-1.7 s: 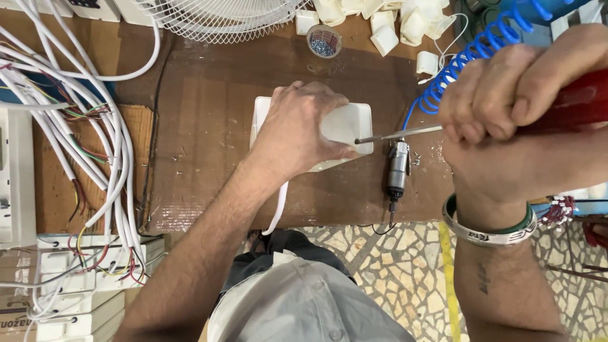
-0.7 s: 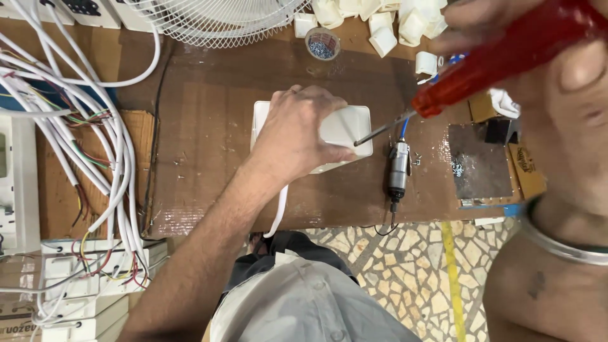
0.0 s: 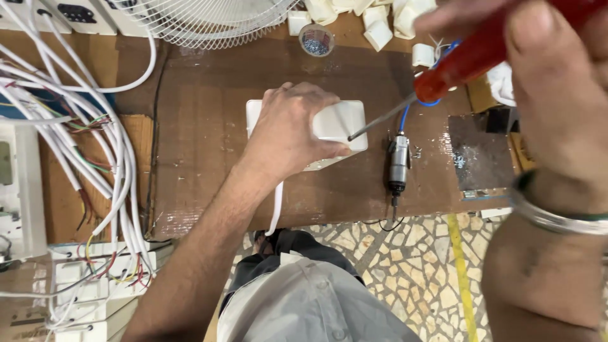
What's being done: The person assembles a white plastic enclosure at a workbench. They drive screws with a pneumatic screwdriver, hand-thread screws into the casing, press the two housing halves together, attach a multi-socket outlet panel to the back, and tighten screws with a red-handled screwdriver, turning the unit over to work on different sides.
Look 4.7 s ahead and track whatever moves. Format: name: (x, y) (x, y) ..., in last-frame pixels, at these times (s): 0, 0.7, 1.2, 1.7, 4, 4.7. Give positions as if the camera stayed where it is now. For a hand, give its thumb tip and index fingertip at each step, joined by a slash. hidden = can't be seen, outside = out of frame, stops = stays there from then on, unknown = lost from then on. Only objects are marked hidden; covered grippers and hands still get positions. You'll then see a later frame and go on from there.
red-handled screwdriver: (445, 78) (438, 73) (444, 108) (427, 101) (423, 73) (427, 112)
right hand: (525, 16)/(466, 8) outside (601, 76)/(586, 90) (561, 7)/(499, 37) (458, 48)/(424, 0) (476, 122)/(481, 96)

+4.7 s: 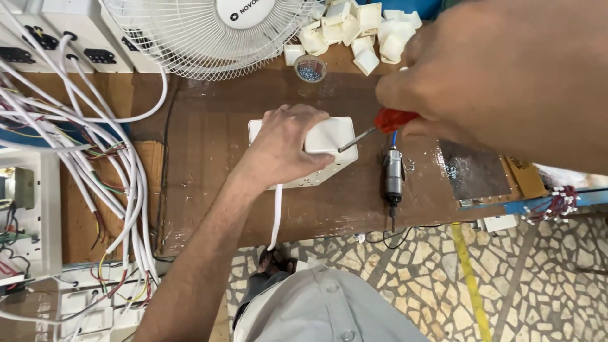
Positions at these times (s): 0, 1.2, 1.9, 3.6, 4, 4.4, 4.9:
white plastic enclosure with cord: (304, 150) (291, 144) (294, 144) (305, 152) (302, 148) (300, 148) (296, 146)
red-handled screwdriver: (388, 122) (384, 129) (377, 121) hidden (375, 73) (385, 97) (381, 81)
right hand: (429, 128)/(431, 105) (411, 119)/(441, 107) (402, 107)/(453, 98) unknown

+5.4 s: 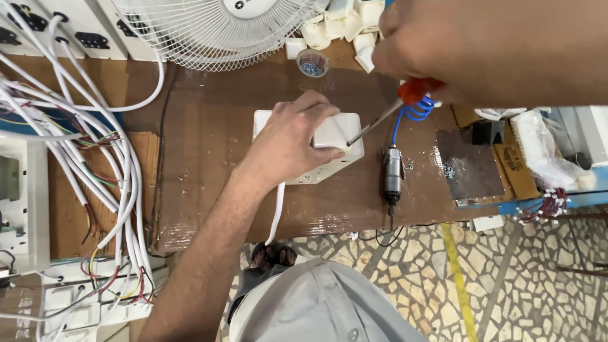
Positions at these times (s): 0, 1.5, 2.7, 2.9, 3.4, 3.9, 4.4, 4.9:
white plastic enclosure with cord: (308, 145) (306, 149) (304, 154) (302, 151) (303, 154) (286, 172) (285, 196) (280, 190)
red-handled screwdriver: (407, 95) (414, 103) (438, 100) (430, 110) (358, 177) (346, 136) (347, 137) (373, 151)
left hand: (335, 156)/(335, 113) (333, 158)/(332, 117) (325, 161)/(324, 99) (320, 163)/(322, 103) (292, 170)/(298, 123) (320, 218)/(282, 174) (318, 210)/(298, 135) (318, 213)/(309, 157)
right hand: (433, 88)/(425, 78) (447, 140)/(443, 84) (451, 127)/(456, 108) (437, 137)/(435, 133) (343, 182)/(339, 193) (315, 143)/(317, 153) (333, 198)/(350, 174) (345, 205)/(365, 185)

